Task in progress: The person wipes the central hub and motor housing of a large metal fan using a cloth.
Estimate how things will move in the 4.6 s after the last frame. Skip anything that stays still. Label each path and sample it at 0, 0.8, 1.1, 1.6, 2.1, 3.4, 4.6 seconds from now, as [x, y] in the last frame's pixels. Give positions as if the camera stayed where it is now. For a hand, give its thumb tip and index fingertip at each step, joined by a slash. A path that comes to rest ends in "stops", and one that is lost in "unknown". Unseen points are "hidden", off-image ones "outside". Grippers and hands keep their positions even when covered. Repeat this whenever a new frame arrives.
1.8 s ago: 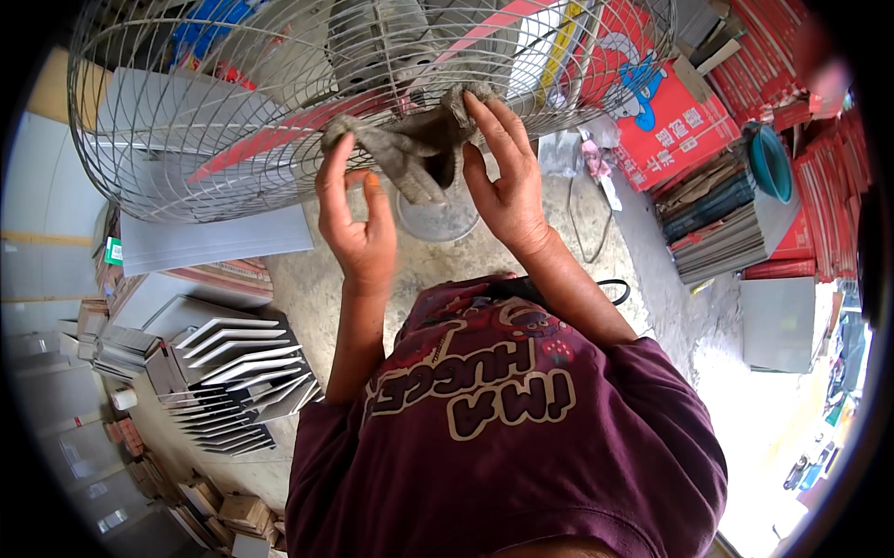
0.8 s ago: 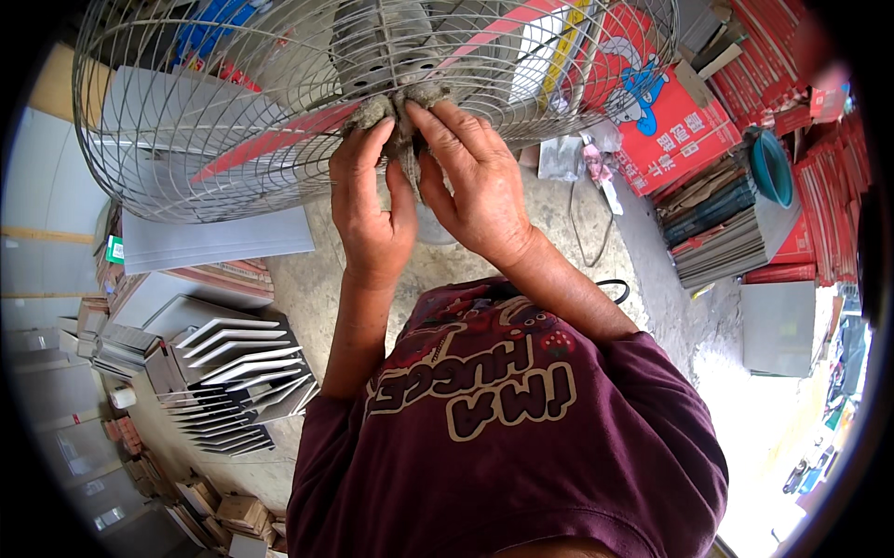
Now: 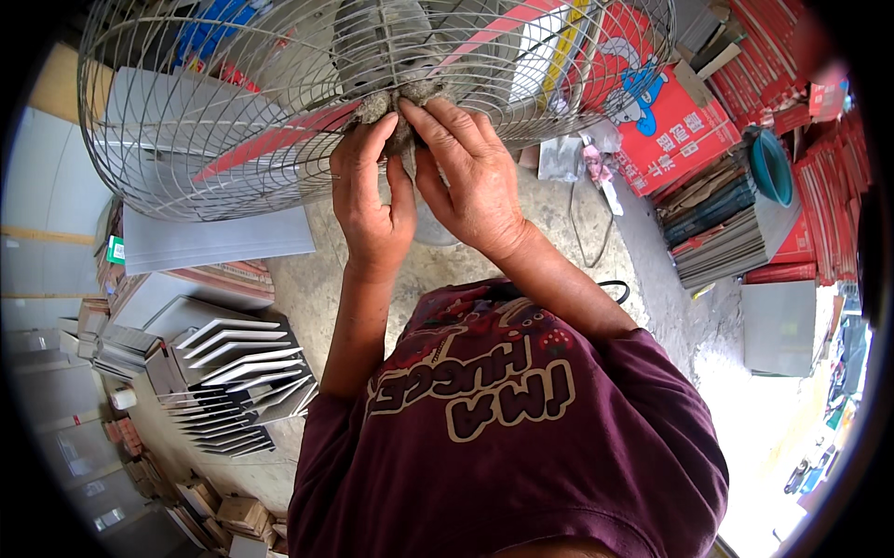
dirty gray cloth: [400, 119] [399, 118] [400, 113] [413, 142] [405, 115] [408, 131] [409, 147]
left hand: [390, 161]/[388, 119] [392, 156]/[386, 114] [396, 155]/[393, 112] [347, 174]/[327, 137] [394, 150]/[394, 110] [369, 153]/[355, 112] [331, 180]/[306, 145]
right hand: [426, 159]/[413, 103] [428, 156]/[416, 98] [427, 155]/[415, 96] [491, 137]/[490, 82] [437, 152]/[424, 92] [448, 142]/[439, 78] [495, 139]/[497, 82]

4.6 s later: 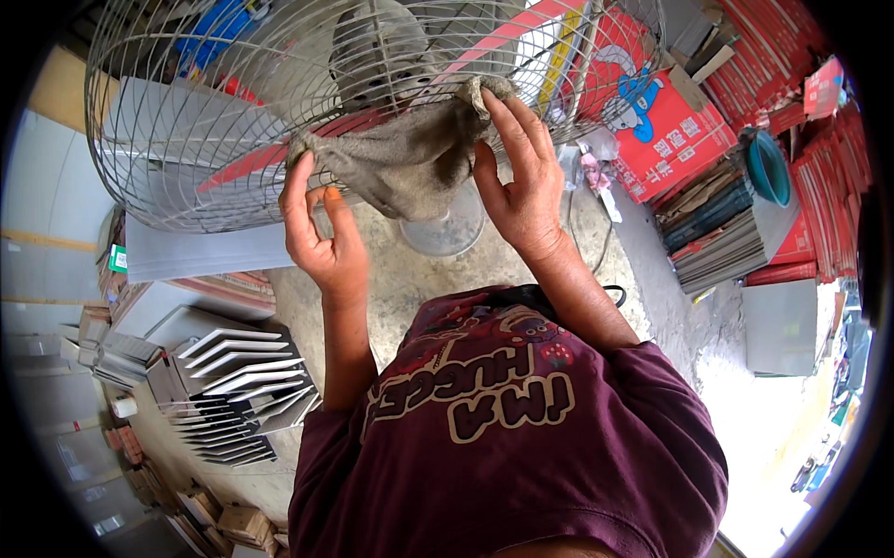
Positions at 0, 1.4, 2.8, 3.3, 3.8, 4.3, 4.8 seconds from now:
dirty gray cloth: [405, 159] [395, 117] [404, 149] [406, 156] [423, 186] [416, 172] [419, 179]
left hand: [331, 191]/[306, 158] [385, 152]/[378, 104] [319, 183]/[296, 148] [306, 180]/[285, 162] [298, 198]/[285, 179] [252, 207]/[246, 191] [244, 207]/[234, 190]
right hand: [489, 150]/[489, 94] [425, 151]/[414, 86] [502, 130]/[503, 76] [498, 106]/[504, 79] [552, 101]/[553, 84] [585, 96]/[578, 85] [557, 108]/[559, 79]

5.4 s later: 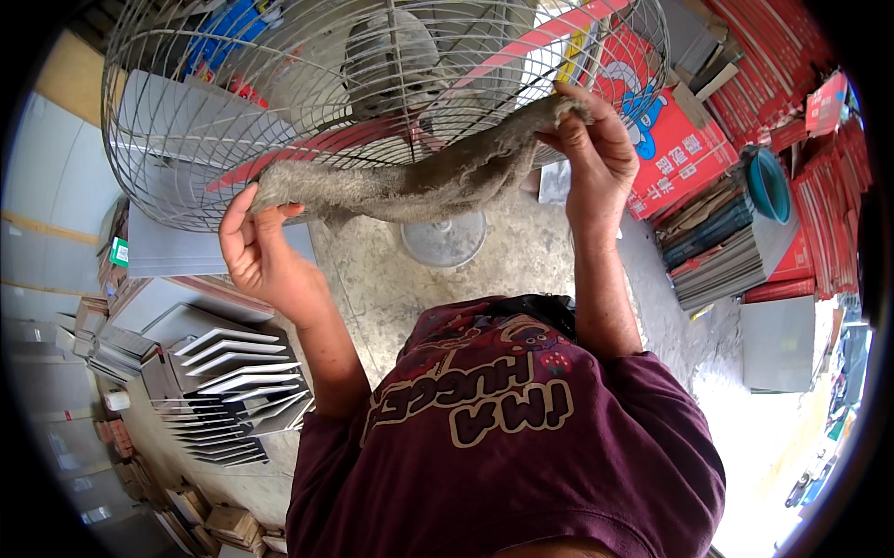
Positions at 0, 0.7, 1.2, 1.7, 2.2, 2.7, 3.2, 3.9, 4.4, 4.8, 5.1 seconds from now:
dirty gray cloth: [425, 187] [404, 135] [410, 125] [414, 168] [410, 171] [422, 160] [415, 166] [410, 116] [416, 151] [411, 166] [406, 150]
left hand: [264, 206]/[249, 187] [379, 150]/[373, 113] [390, 140]/[388, 101] [320, 167]/[298, 138] [332, 163]/[313, 130] [363, 158]/[344, 121] [319, 190]/[284, 162] [401, 140]/[387, 96] [359, 146]/[344, 104] [297, 178]/[265, 151] [355, 147]/[337, 108]
right hand: [559, 116]/[562, 92] [438, 134]/[421, 101] [437, 124]/[422, 88] [506, 115]/[493, 81] [481, 121]/[471, 83] [495, 122]/[489, 80] [535, 128]/[537, 87] [444, 130]/[431, 79] [475, 121]/[461, 73] [538, 117]/[535, 75] [457, 118]/[443, 74]

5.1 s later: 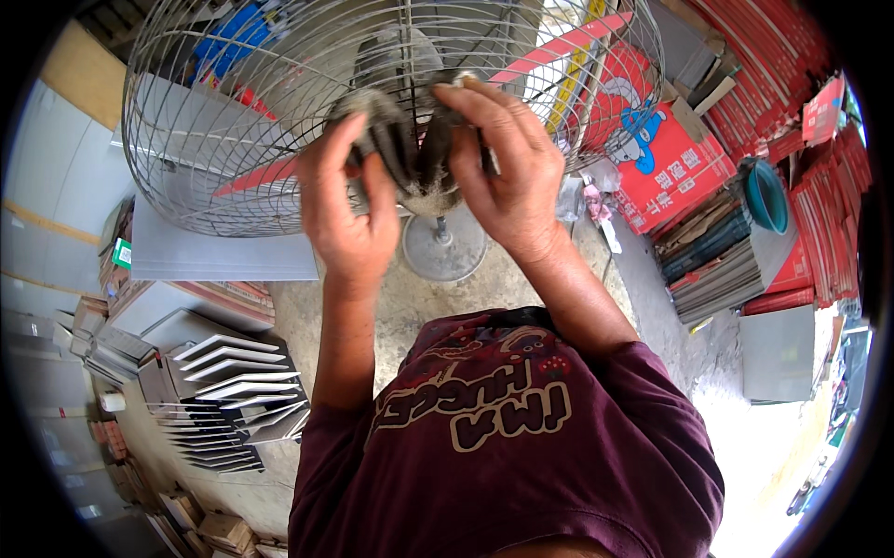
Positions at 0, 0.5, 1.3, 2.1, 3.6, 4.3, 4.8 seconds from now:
dirty gray cloth: [418, 160] [419, 181] [426, 146] [419, 129] [424, 162] [425, 172] [429, 133]
left hand: [369, 157]/[354, 118] [333, 182]/[301, 150] [392, 148]/[371, 101] [392, 140]/[387, 94] [363, 155]/[337, 119] [340, 171]/[300, 137] [396, 130]/[386, 84]
right hand: [466, 132]/[454, 90] [524, 130]/[520, 91] [463, 123]/[454, 78] [453, 126]/[438, 79] [507, 122]/[500, 82] [522, 119]/[513, 78] [466, 116]/[450, 72]

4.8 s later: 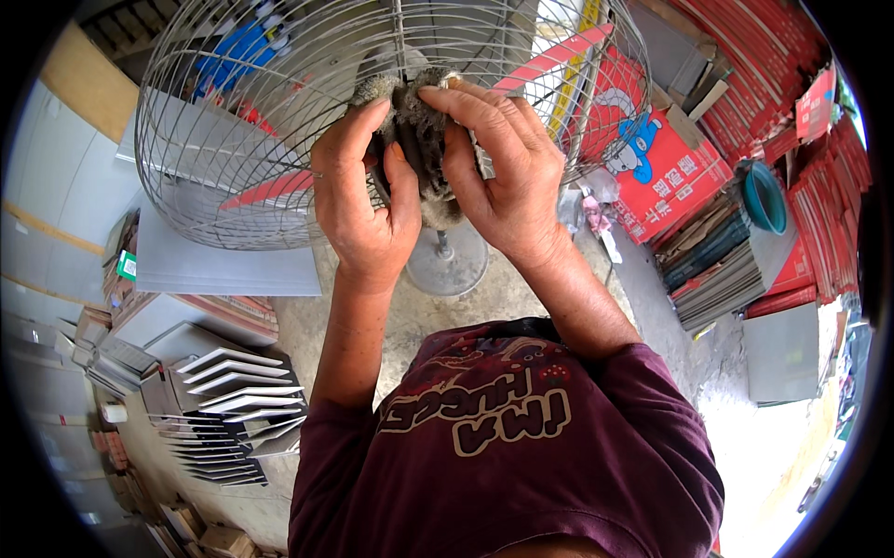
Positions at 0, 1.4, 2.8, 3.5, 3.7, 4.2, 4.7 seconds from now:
dirty gray cloth: [422, 146] [416, 180] [407, 189] [421, 127] [421, 132] [408, 165] [418, 152]
left hand: [392, 145]/[382, 102] [349, 163]/[327, 129] [284, 173]/[254, 152] [395, 128]/[387, 83] [373, 135]/[361, 89] [265, 197]/[235, 174] [361, 143]/[347, 102]
right hand: [457, 130]/[439, 90] [490, 127]/[480, 85] [527, 98]/[535, 73] [446, 102]/[436, 69] [461, 97]/[454, 65] [558, 96]/[564, 77] [472, 99]/[467, 73]

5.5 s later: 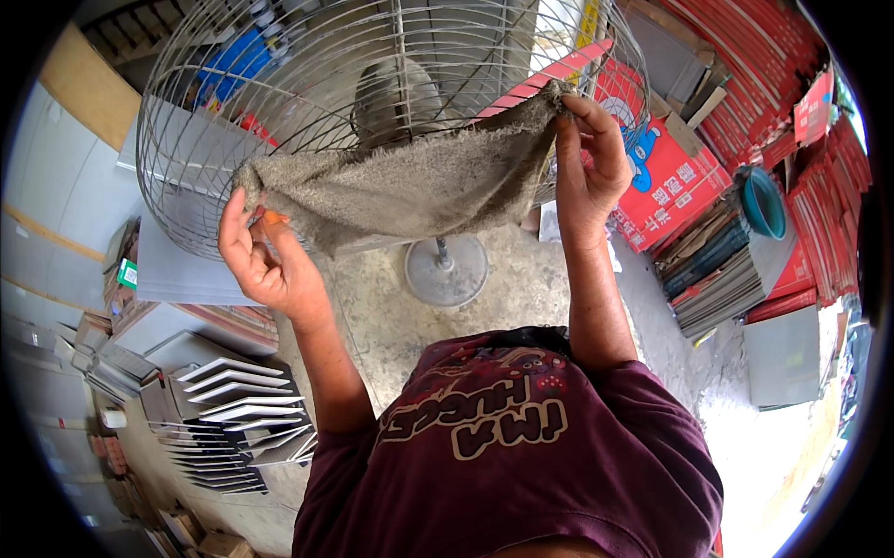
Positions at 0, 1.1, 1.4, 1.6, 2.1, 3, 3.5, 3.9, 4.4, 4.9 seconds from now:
dirty gray cloth: [416, 186] [423, 151] [426, 136] [425, 140] [417, 177] [422, 132] [410, 188] [401, 175] [416, 165] [419, 122]
left hand: [269, 214]/[235, 191] [387, 147]/[373, 102] [395, 136]/[387, 87] [387, 138]/[379, 88] [272, 197]/[234, 172] [396, 139]/[385, 92] [286, 193]/[244, 168] [265, 211]/[228, 188] [355, 161]/[320, 125] [397, 130]/[382, 71]
right hand: [564, 119]/[568, 102] [453, 112]/[446, 83] [450, 106]/[444, 75] [452, 103]/[446, 73] [571, 106]/[578, 87] [453, 106]/[442, 79] [559, 102]/[563, 83] [575, 111]/[584, 93] [480, 98]/[475, 66] [447, 97]/[438, 62]

